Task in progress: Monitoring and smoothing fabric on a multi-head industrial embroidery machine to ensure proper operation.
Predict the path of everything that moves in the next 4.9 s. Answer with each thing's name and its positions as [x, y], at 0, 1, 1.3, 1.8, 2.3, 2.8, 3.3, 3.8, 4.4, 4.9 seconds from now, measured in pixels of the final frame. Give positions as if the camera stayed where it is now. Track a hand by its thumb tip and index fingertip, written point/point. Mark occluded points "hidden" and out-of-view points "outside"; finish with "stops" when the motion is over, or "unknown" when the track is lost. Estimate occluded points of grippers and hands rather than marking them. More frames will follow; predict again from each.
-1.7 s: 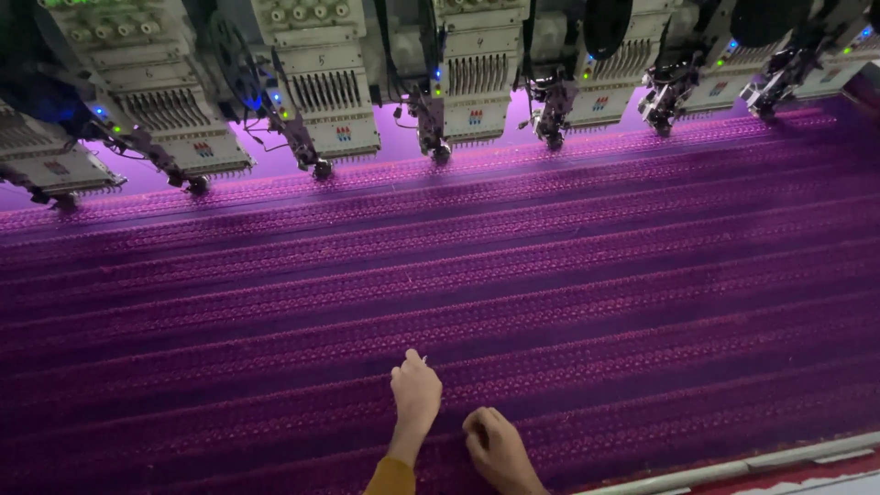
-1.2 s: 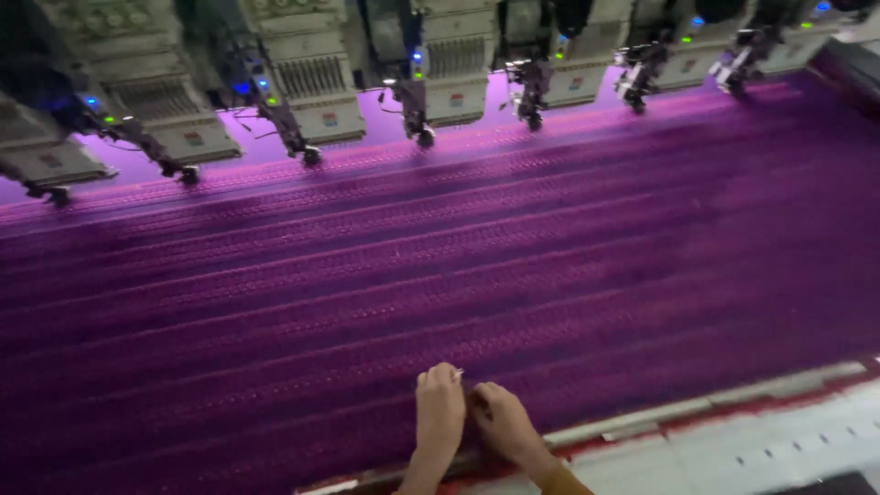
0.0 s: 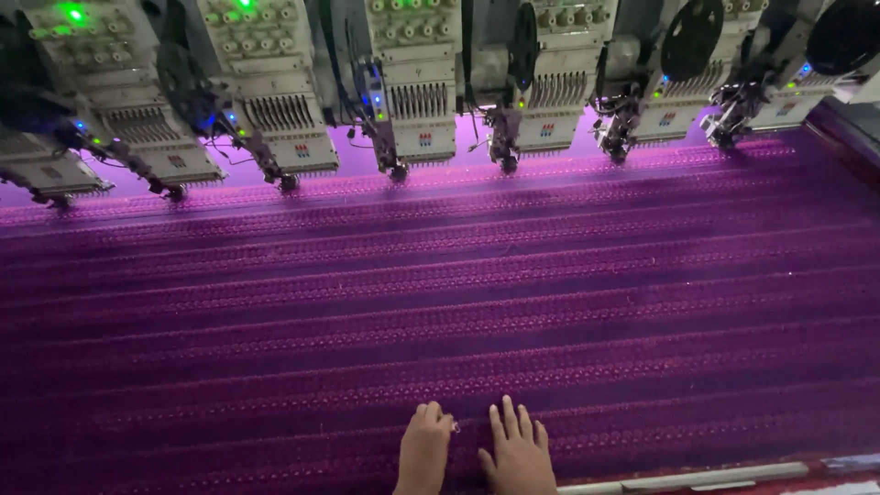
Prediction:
tuft of loose pink thread: [454, 426] [451, 414] [453, 417] [440, 425] [428, 433] [406, 450] [410, 466] [408, 484] [412, 430] [412, 406]
left hand: [446, 427]/[445, 431] [448, 420]/[439, 420] [450, 423]/[444, 423] [404, 403]/[408, 413] [414, 441]/[423, 437] [413, 459]/[411, 463] [403, 476]/[413, 481] [405, 488]/[409, 481] [405, 439]/[409, 450] [411, 410]/[409, 413]
right hand: [481, 451]/[493, 406] [479, 450]/[492, 409] [479, 450]/[493, 410] [476, 449]/[477, 419] [457, 428]/[457, 434] [454, 434]/[461, 434] [441, 464]/[454, 477] [424, 490]/[421, 490] [456, 446]/[447, 448] [433, 451]/[414, 410]

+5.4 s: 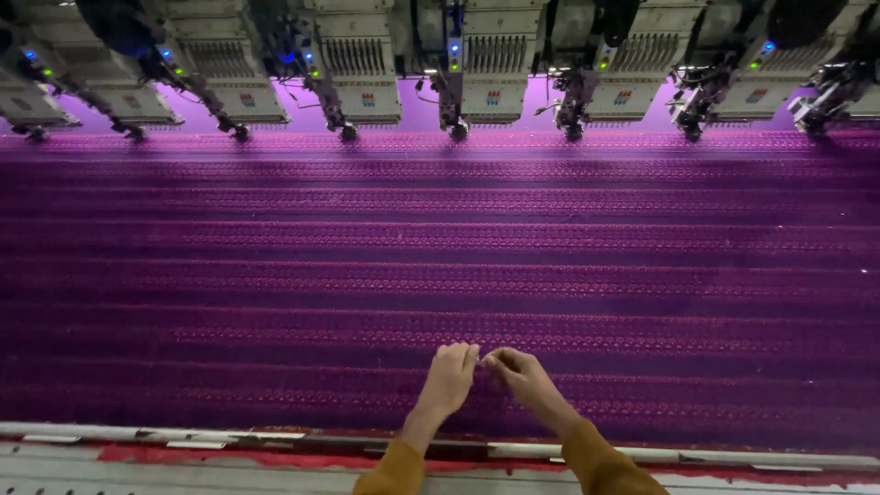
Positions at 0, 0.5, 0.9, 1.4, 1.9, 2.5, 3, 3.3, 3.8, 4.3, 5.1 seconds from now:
tuft of loose pink thread: [480, 360] [484, 303] [494, 302] hidden hidden hidden hidden hidden hidden hidden hidden
left hand: [474, 345]/[469, 370] [475, 306]/[483, 310] [492, 300]/[486, 303] [521, 316]/[524, 296] [550, 353]/[532, 308] [535, 372]/[505, 322] [510, 338]/[474, 296] [535, 308]/[495, 268] [595, 277]/[585, 242] [595, 272]/[580, 236] [556, 237]/[553, 227]
right hand: [487, 360]/[482, 368] [529, 314]/[526, 308] [527, 299]/[530, 305] [540, 311]/[537, 299] [563, 317]/[552, 305] [556, 320]/[544, 313] [553, 327]/[540, 322] [554, 326]/[542, 322] [607, 294]/[602, 291] [617, 285]/[614, 281] [607, 284]/[604, 283]

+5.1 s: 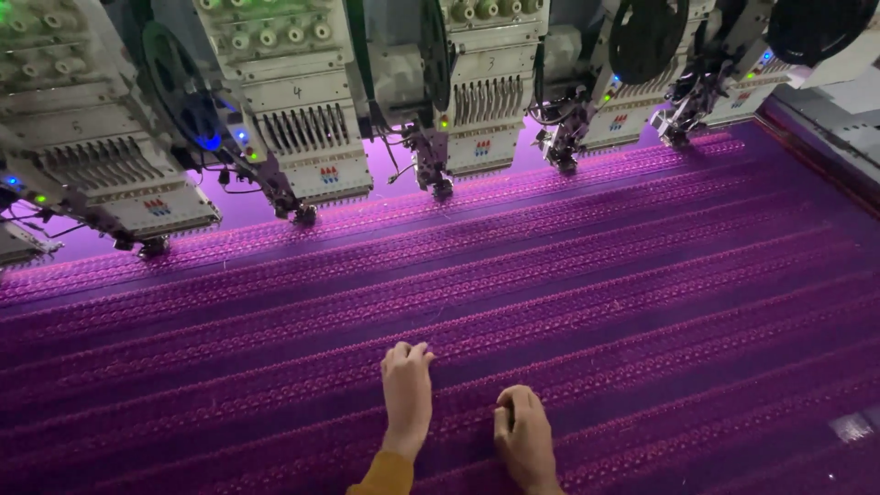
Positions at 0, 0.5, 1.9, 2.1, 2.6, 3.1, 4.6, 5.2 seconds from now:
left hand: [430, 356]/[425, 343] [463, 355]/[430, 322] [426, 327]/[422, 304] [428, 319]/[429, 317] [416, 322]/[430, 312] [409, 331]/[420, 328] [417, 307]/[411, 314] [444, 319]/[452, 319]
right hand: [503, 410]/[499, 409] [503, 411]/[499, 410] [501, 408]/[501, 412] [498, 389]/[494, 391] [494, 381]/[490, 384] stops

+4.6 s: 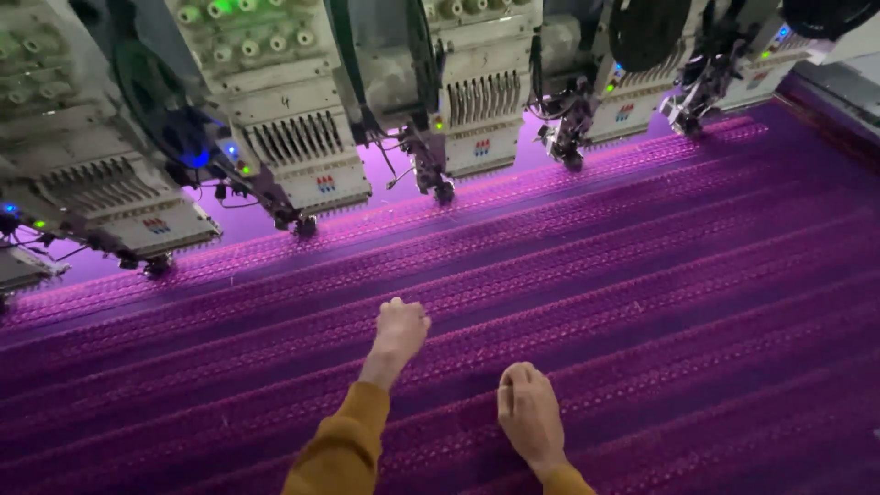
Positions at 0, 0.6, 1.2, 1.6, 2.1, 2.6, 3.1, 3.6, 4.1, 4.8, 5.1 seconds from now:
left hand: [424, 315]/[418, 322] [452, 327]/[461, 326] [460, 312]/[463, 311] [469, 293]/[469, 297] [449, 307]/[453, 305] [454, 294]/[459, 302] [454, 333]/[457, 337] [221, 415]/[227, 411] [201, 425]/[212, 418] [203, 393]/[207, 398] [186, 422]/[194, 426]
right hand: [508, 384]/[506, 390] [506, 386]/[505, 390] [504, 383]/[505, 390] [501, 379]/[502, 389] [495, 384]/[497, 386] [498, 382]/[500, 386] [511, 391]/[507, 396] [341, 440]/[352, 398] [243, 472]/[266, 420] stops

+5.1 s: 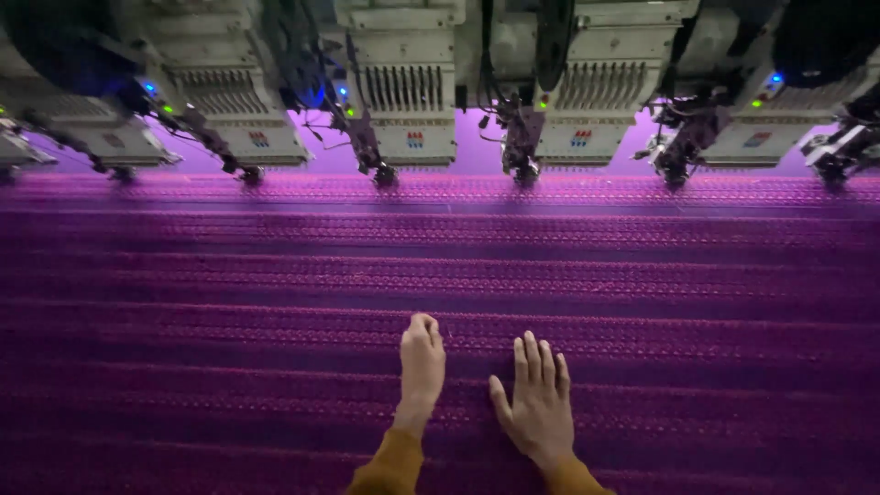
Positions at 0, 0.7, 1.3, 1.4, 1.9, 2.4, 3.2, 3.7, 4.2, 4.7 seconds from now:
tuft of loose pink thread: hidden hidden [408, 324] [406, 322] [400, 315] [391, 272] [352, 269] [337, 259] [351, 291] [337, 294]
left hand: [433, 324]/[437, 329] [433, 315]/[439, 321] [423, 336]/[437, 338] [398, 343]/[412, 343] [446, 368]/[412, 331] [409, 297]/[392, 270] [351, 273]/[341, 275] [335, 264]/[334, 267] [341, 296]/[340, 297] [365, 320]/[355, 289]
right hand: [493, 382]/[518, 341] [481, 378]/[507, 341] [482, 381]/[508, 342] [482, 381]/[508, 341] [483, 381]/[509, 342] [482, 381]/[512, 341] [436, 355]/[466, 320] stops

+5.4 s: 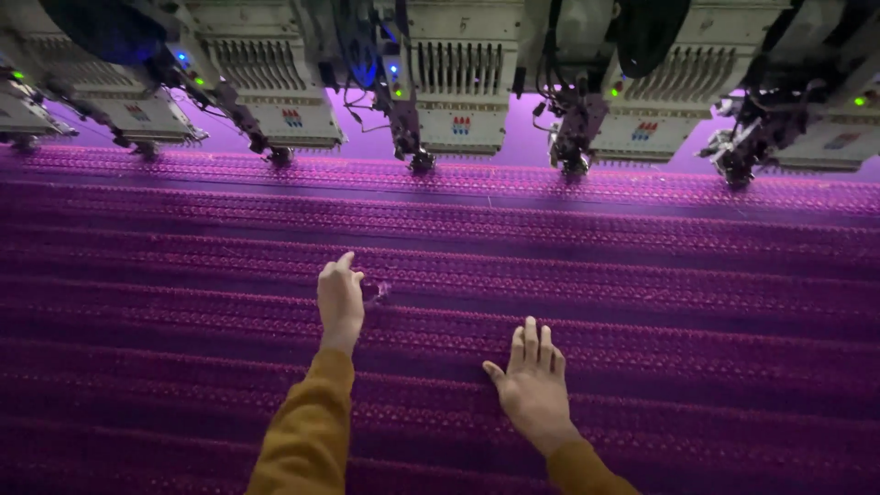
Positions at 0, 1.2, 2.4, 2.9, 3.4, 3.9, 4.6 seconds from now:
tuft of loose pink thread: [382, 290] [359, 297] hidden hidden hidden hidden hidden
left hand: [359, 275]/[349, 252] [351, 290]/[310, 280] [369, 331]/[391, 312] [428, 380]/[434, 380] [411, 395]/[419, 392] [452, 455]/[460, 462] [428, 348]/[428, 350]
right hand: [487, 365]/[520, 329] [483, 366]/[520, 328] [481, 364]/[518, 325] [478, 361]/[516, 325] [483, 430]/[509, 383] [486, 450]/[509, 398] [488, 458]/[509, 406]

